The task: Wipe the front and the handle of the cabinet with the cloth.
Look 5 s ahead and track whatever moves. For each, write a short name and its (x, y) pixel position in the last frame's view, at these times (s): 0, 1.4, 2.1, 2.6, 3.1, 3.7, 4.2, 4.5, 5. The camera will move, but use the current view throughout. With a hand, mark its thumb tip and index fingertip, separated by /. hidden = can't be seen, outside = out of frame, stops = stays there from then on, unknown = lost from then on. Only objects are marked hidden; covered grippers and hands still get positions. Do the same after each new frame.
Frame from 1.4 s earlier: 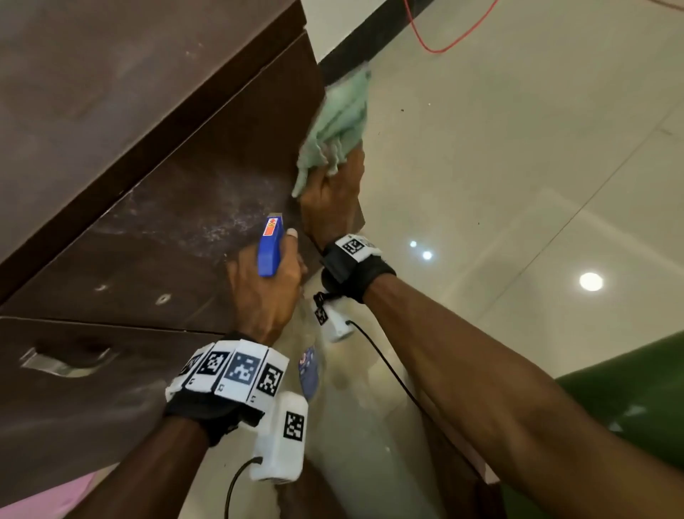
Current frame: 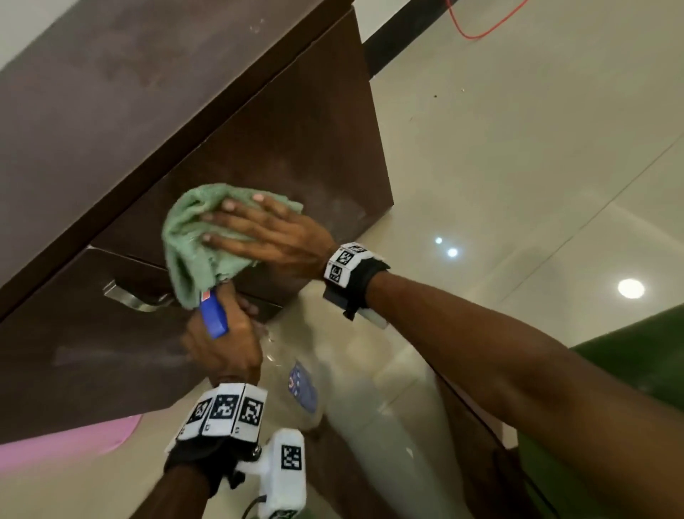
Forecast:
green cleaning cloth: (195, 238) (211, 214) (246, 193) (294, 172) (388, 174) (309, 224) (301, 264) (233, 270) (255, 282)
clear spray bottle with blue nozzle: (276, 362) (262, 372) (270, 360) (275, 353) (288, 342) (272, 358) (270, 357) (275, 354) (268, 360)
left hand: (221, 272)/(256, 299) (216, 296)/(236, 325) (232, 288)/(249, 310) (244, 277)/(263, 297) (255, 260)/(279, 290) (231, 281)/(254, 301) (230, 286)/(251, 306) (222, 297)/(245, 313) (223, 299)/(253, 315)
right hand: (248, 244)/(214, 227) (206, 254)/(230, 205) (234, 224)/(257, 184) (276, 198)/(307, 181) (346, 199)/(373, 178) (293, 245)/(307, 227) (299, 257)/(309, 237) (236, 276)/(244, 257) (268, 295)/(260, 284)

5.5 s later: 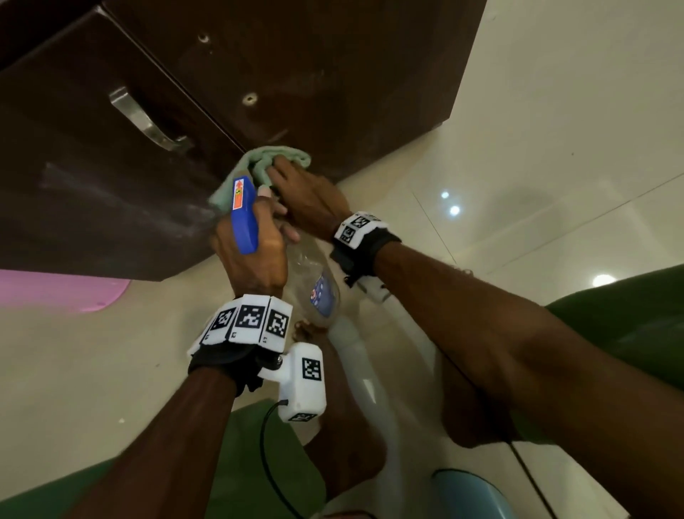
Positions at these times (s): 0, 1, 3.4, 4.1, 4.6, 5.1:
green cleaning cloth: (259, 167) (372, 145) (304, 138) (105, 139) (80, 134) (121, 141)
clear spray bottle with blue nozzle: (303, 270) (319, 274) (245, 316) (220, 311) (217, 309) (221, 293)
left hand: (262, 183)/(288, 212) (279, 168)/(305, 202) (194, 210)/(228, 249) (142, 217)/(168, 239) (134, 206)/(160, 240) (137, 200)/(171, 225)
right hand: (274, 192)/(269, 172) (349, 156)/(370, 137) (279, 166)/(299, 163) (102, 138)/(145, 83) (85, 109)/(139, 90) (140, 127)/(158, 100)

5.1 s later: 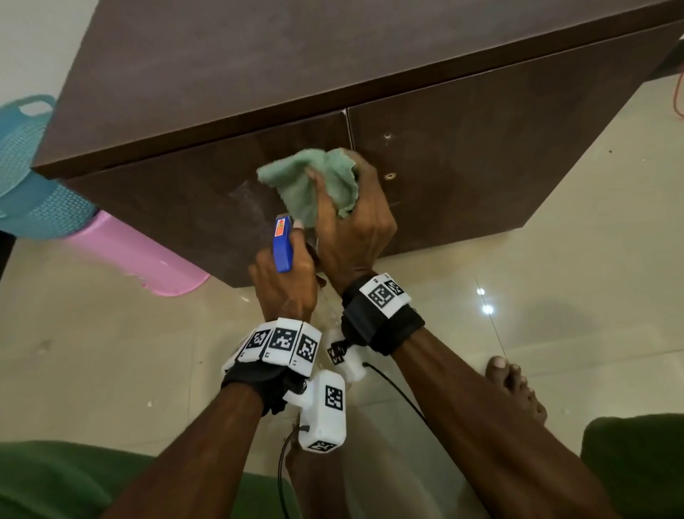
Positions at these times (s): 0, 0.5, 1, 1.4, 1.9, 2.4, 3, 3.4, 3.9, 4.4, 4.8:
green cleaning cloth: (306, 180) (304, 146) (194, 205) (119, 219) (117, 189) (236, 199) (262, 261) (205, 241) (284, 257) (271, 271) (311, 262)
clear spray bottle with blue nozzle: (323, 308) (310, 322) (280, 326) (263, 331) (237, 348) (247, 333) (252, 335) (264, 333) (262, 332) (268, 323) (275, 317)
left hand: (294, 220)/(307, 245) (281, 234)/(304, 254) (229, 248)/(250, 268) (213, 263)/(225, 277) (172, 290)/(207, 298) (199, 267)/(227, 282) (184, 276)/(221, 293) (196, 279)/(234, 292) (187, 286)/(221, 294) (187, 286)/(217, 300) (192, 273)/(226, 286)
right hand: (322, 174)/(341, 162) (274, 183)/(243, 149) (190, 208)/(196, 215) (130, 204)/(82, 187) (115, 206)/(78, 191) (248, 218)/(224, 184) (245, 287)/(230, 277) (205, 264)/(185, 246) (289, 256)/(271, 245) (275, 276)/(249, 276) (302, 282)/(291, 277)

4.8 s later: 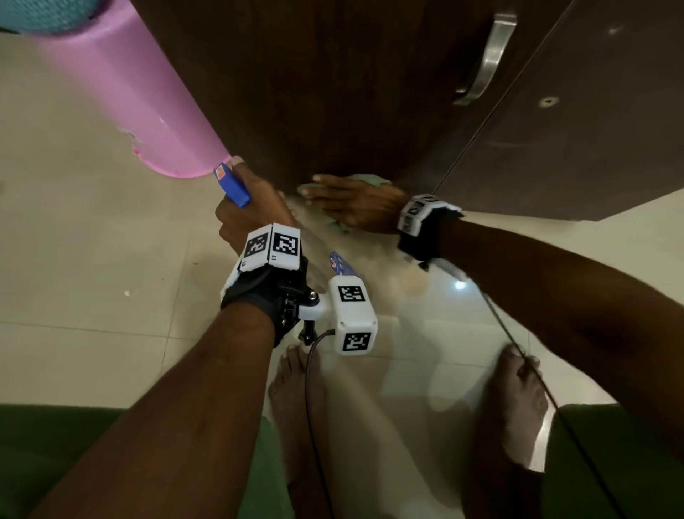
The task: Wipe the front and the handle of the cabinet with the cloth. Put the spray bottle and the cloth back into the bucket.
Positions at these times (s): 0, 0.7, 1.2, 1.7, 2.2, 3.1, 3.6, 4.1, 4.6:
green cleaning cloth: (358, 188) (429, 197) (432, 169) (460, 70) (453, 7) (459, 100) (398, 233) (253, 142) outside
clear spray bottle with blue nozzle: (317, 242) (400, 269) (389, 266) (399, 275) (380, 259) (379, 262) (372, 269) (70, 189) hidden
left hand: (229, 153)/(264, 185) (383, 152)/(382, 191) (367, 150)/(369, 184) (368, 151)/(399, 175) (354, 145)/(368, 188) (359, 136)/(378, 182) (394, 139)/(362, 171) unknown
right hand: (342, 208)/(327, 199) (424, 207)/(400, 198) (410, 179)/(392, 168) (455, 69)/(522, 41) (434, 9)/outside (477, 98)/(490, 57) (411, 206)/(400, 197) (202, 31)/(193, 33) unknown

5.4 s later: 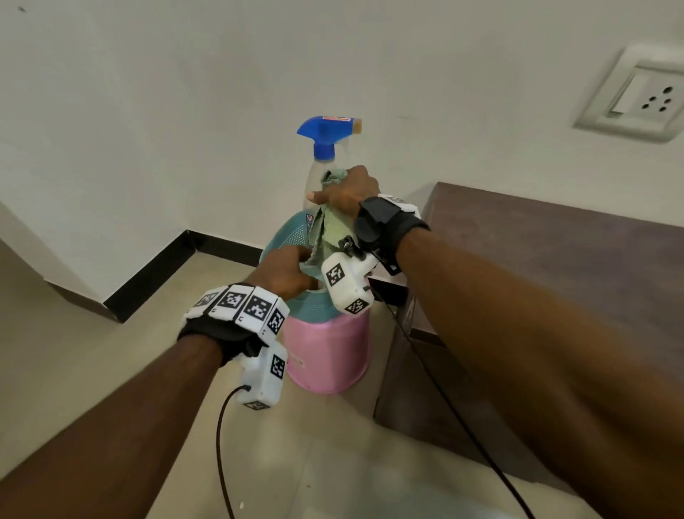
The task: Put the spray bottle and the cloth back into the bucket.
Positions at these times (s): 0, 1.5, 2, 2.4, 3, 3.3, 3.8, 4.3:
green cleaning cloth: (329, 227) (310, 246) (308, 239) (304, 248) (318, 270) (320, 269) (311, 280) (341, 269)
left hand: (317, 285)/(312, 254) (277, 199)/(262, 193) (258, 156)/(289, 211) (292, 229)/(276, 243) (300, 266)/(296, 254) (324, 243)/(312, 266) (317, 202)/(306, 247) (337, 247)/(326, 254)
right hand: (308, 192)/(333, 187) (326, 227)/(303, 221) (316, 204)/(302, 216) (317, 239)/(329, 232) (334, 228)/(347, 228) (334, 231)/(346, 226) (315, 234)/(318, 240) (361, 215)/(369, 201)

